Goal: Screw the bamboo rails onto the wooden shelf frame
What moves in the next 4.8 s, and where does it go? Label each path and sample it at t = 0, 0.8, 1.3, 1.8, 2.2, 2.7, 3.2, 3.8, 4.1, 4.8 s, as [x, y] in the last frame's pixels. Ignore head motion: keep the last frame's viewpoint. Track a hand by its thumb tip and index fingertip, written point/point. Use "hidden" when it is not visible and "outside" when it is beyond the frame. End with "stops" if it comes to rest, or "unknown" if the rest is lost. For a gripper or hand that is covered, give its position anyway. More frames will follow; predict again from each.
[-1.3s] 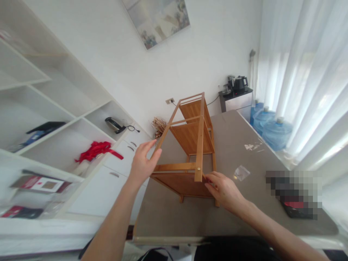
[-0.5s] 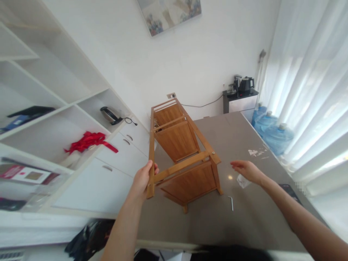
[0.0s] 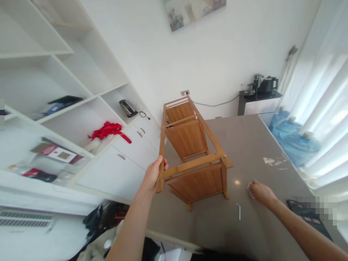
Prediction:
wooden shelf frame: [191, 151] [194, 158] stops
small metal screw: hidden [188, 202] [148, 194] [152, 198] [152, 197] [151, 195] [152, 196] [157, 195] [156, 192] [156, 196]
left hand: [166, 156]/[167, 164] [156, 183]/[170, 183] [149, 193]/[163, 191] [154, 207]/[162, 198] [154, 205]/[163, 193] [156, 203]/[165, 191] [160, 200]/[166, 190] [159, 200]/[165, 192] [159, 198]/[166, 191] [161, 200]/[168, 190]
right hand: [255, 191]/[252, 192] [189, 199]/[189, 200] [150, 192]/[151, 195] [154, 195]/[154, 197] [155, 195]/[157, 197] [154, 196]/[158, 198] [156, 198]/[155, 197] [163, 194]/[155, 192] [164, 193]/[156, 191] [163, 194]/[157, 194]

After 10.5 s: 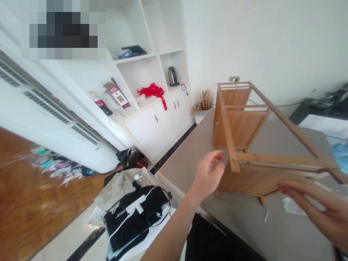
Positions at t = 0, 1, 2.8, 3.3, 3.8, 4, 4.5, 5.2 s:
silver hex key: [266, 215] [291, 213] hidden hidden outside outside outside outside
left hand: [225, 165]/[227, 154] [252, 162]/[246, 154] outside [345, 178]/outside [345, 176]/outside [341, 176]/outside outside outside
right hand: [288, 197]/[276, 186] [311, 210]/[305, 213] outside unknown

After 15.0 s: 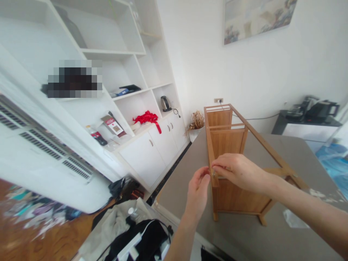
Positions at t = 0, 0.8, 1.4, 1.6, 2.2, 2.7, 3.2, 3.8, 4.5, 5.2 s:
silver hex key: [214, 173] [218, 169] [216, 166] [215, 165] [213, 165] [211, 162] [213, 163] stops
left hand: [208, 176]/[211, 170] [217, 172]/[220, 174] [218, 173]/[221, 174] [217, 171]/[219, 176] [214, 169]/[213, 173] [214, 169]/[214, 174] [213, 168]/[214, 175] [211, 166]/[213, 174] [214, 166]/[216, 173] [214, 167]/[213, 175]
right hand: [216, 168]/[218, 176] [223, 171]/[220, 179] [216, 163]/[213, 168] [218, 162]/[215, 169] [213, 164]/[205, 164] [211, 165]/[213, 169] [214, 162]/[211, 161] [209, 163]/[202, 164] [215, 163]/[203, 158] [213, 165]/[211, 164]

